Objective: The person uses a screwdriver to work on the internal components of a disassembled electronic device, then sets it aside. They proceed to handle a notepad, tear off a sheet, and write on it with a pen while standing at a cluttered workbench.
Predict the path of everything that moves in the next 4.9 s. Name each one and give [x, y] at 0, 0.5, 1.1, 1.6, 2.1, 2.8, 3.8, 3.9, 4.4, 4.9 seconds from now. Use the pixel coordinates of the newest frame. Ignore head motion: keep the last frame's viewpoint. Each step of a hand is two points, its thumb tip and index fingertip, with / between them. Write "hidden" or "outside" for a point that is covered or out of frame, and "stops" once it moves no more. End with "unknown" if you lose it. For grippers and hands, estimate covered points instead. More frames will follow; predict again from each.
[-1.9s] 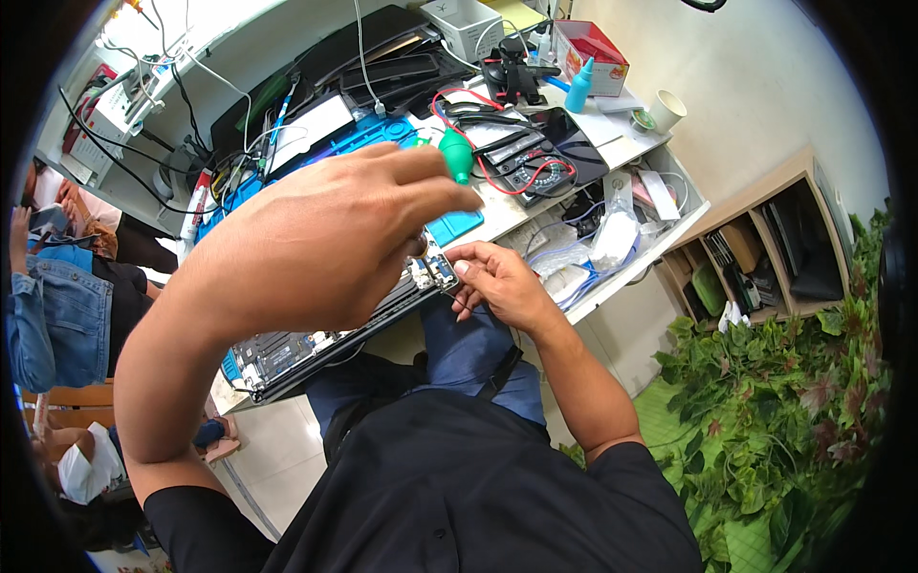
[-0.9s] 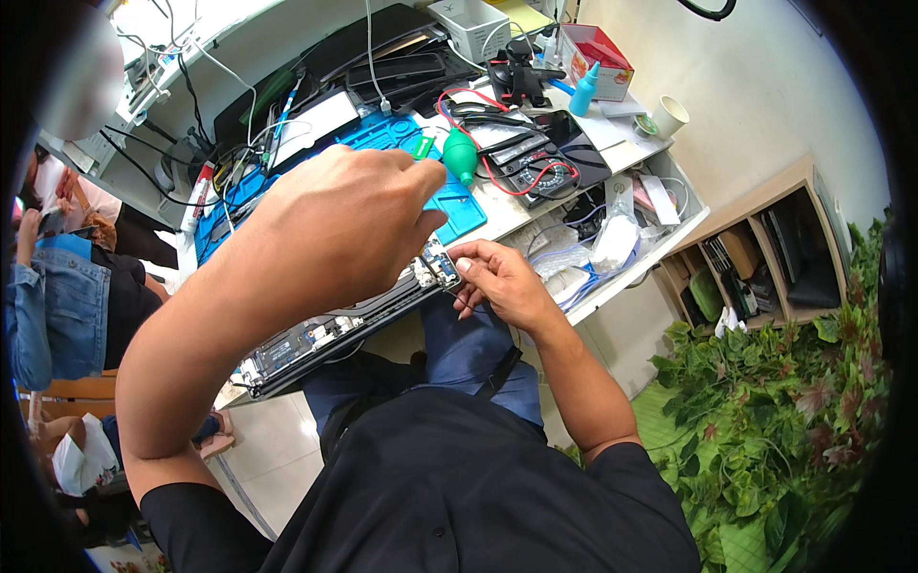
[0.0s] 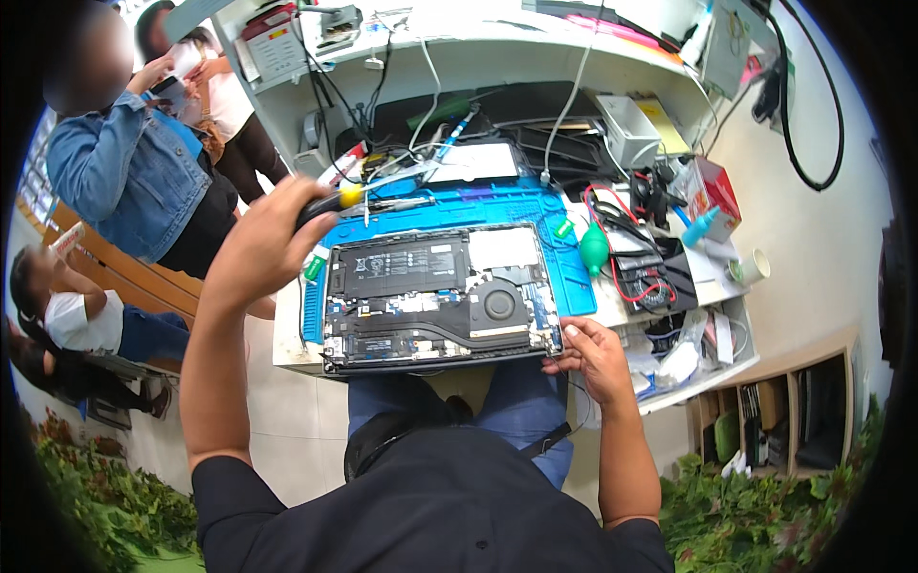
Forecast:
opened laptop: [439, 298] [446, 294] [491, 311] [566, 318] [762, 413] [847, 364] [858, 382] [858, 382] [859, 378] [859, 370]
yellow and black screwdriver: [344, 199] [279, 340] [279, 333] [349, 249] [353, 194] [338, 199] hidden hidden hidden [371, 201]
left hand: [329, 231]/[327, 207] [298, 343]/[304, 332] [298, 343]/[311, 322] [338, 245]/[358, 245] [353, 197]/[352, 174] [326, 214]/[325, 190] [342, 215]/[340, 174] [340, 216]/[336, 178] [334, 220]/[331, 190] [331, 254]/[328, 223]
right hand: [567, 324]/[554, 324] [558, 303]/[529, 307] [607, 334]/[569, 317] [695, 441]/[671, 397] [764, 543]/[778, 497] [845, 410]/[848, 387] [860, 414]/[845, 427] [861, 413]/[846, 428] [855, 398]/[848, 422] [804, 375]/[826, 357]

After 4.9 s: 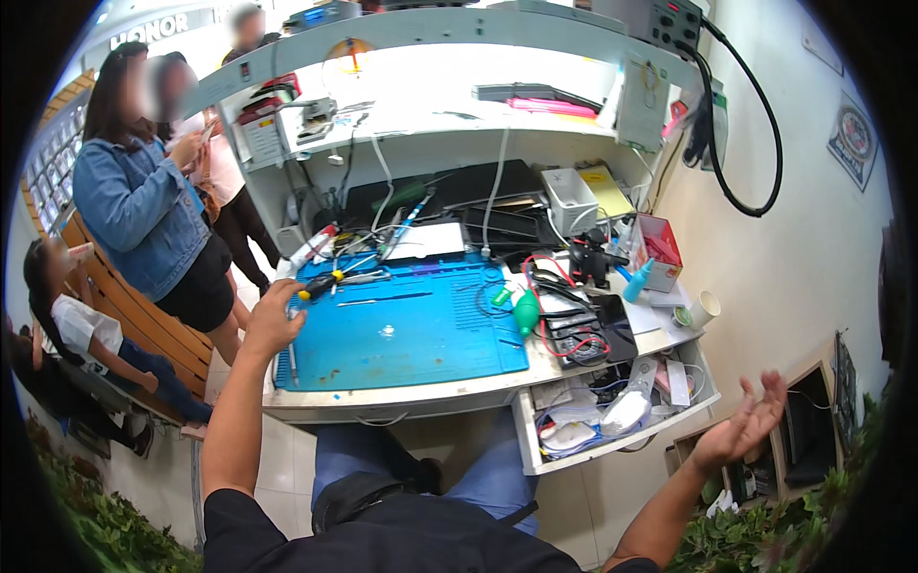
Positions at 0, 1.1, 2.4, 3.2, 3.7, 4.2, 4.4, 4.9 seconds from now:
blue soldering iron: [406, 225] [406, 225] [410, 215] [402, 210] [398, 208] [395, 201] [396, 201] [392, 219]
left hand: [303, 313]/[301, 287] [348, 258]/[355, 237] [396, 223]/[399, 219] [410, 218]/[422, 212] [405, 198]/[420, 187] [404, 194]/[417, 182] [404, 191]/[414, 180] [405, 210]/[407, 202]
right hand: [756, 402]/[783, 378] [466, 268]/[455, 248] [469, 244]/[463, 243] [465, 199]/[465, 186] [470, 201]/[470, 194] [467, 212]/[473, 195] stops

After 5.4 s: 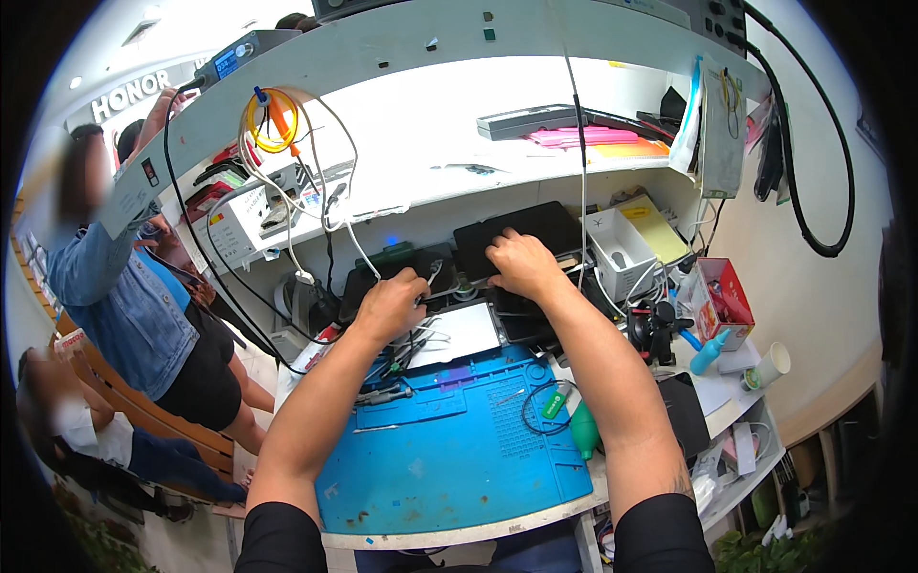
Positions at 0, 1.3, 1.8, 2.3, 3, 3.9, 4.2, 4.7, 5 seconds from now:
yellow receipt notepad: [653, 229] [653, 229] [653, 229] [635, 220] [665, 210] [467, 505] [457, 496] [463, 511] [463, 514]
left hand: [422, 308]/[423, 296] [413, 372]/[410, 356] [383, 505]/[380, 495] [342, 505]/[342, 492] [369, 514]/[364, 507] outside/[471, 550] [445, 543]/[442, 532] [388, 418]/[402, 428] [401, 438]/[408, 449]

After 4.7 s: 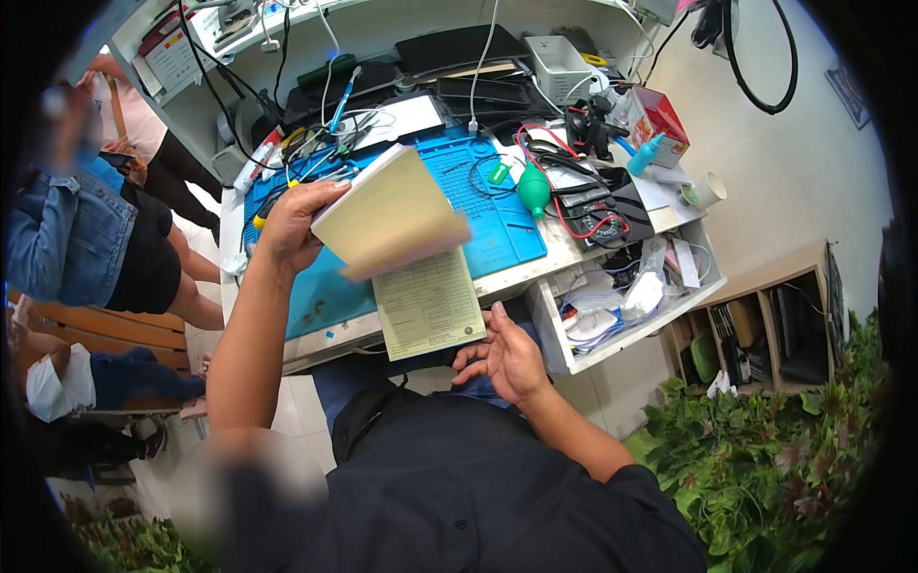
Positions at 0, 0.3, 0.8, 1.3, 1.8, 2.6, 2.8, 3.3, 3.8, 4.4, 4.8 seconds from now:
yellow receipt notepad: [422, 279] [423, 283] [419, 261] [424, 285] [410, 248] [424, 280] [425, 284] [413, 277] [417, 276] [400, 280] [409, 277]
left hand: [340, 182]/[353, 193] [355, 198]/[361, 213] [427, 336]/[423, 317] [376, 215]/[377, 214] [420, 318]/[423, 304] [404, 279]/[399, 274] [385, 239]/[381, 239] [373, 216]/[374, 221] [378, 208]/[379, 215] [401, 240]/[402, 238] [376, 219]/[378, 219]
right hand: [501, 304]/[459, 319] [476, 329]/[468, 318] [485, 300]/[450, 295] [457, 337]/[450, 307] [440, 316]/[438, 288] [449, 326]/[447, 304] [464, 325]/[474, 300] [465, 286]/[454, 276] [482, 300]/[491, 278] [446, 274]/[430, 266] [475, 319]/[473, 329]

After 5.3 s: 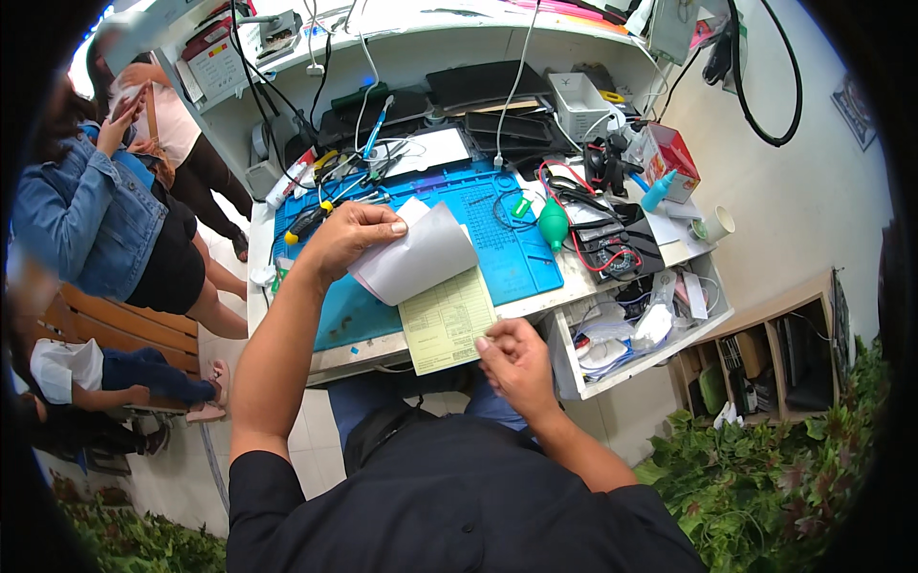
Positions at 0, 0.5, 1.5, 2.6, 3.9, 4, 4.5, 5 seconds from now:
yellow receipt notepad: [440, 298] [437, 297] [437, 276] [443, 274] [438, 260] stops
left hand: [404, 230]/[404, 236] [421, 258]/[418, 260] [418, 142]/[433, 116] [408, 327]/[405, 329] [425, 327]/[410, 315] [423, 327]/[410, 317] [428, 324]/[415, 306] [437, 335]/[419, 309]
right hand: [480, 338]/[488, 328] [478, 280]/[481, 275] [490, 325]/[498, 334] [501, 335]/[508, 338] [430, 345]/[429, 325] [429, 336]/[430, 323] [434, 318]/[436, 317] [435, 329]/[432, 321]

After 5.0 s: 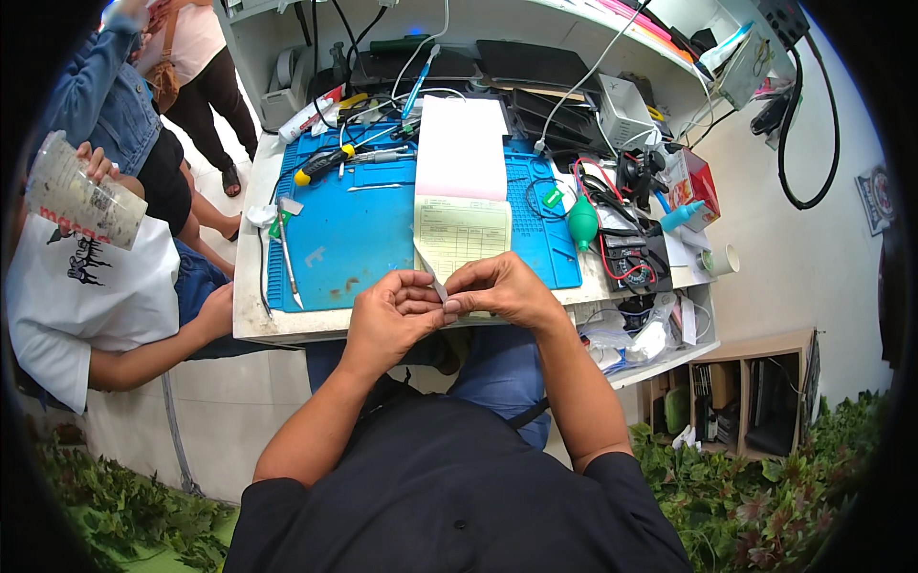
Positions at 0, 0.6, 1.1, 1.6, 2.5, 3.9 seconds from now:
left hand: [448, 313]/[431, 280] [437, 311]/[420, 280] [422, 319]/[406, 283] [438, 295]/[430, 270] [432, 297]/[433, 265] [422, 295]/[396, 247]
right hand: [449, 306]/[445, 296] [449, 292]/[446, 293] [507, 174]/[507, 155] [439, 270]/[439, 257] [436, 310]/[427, 282] [445, 280]/[447, 272]

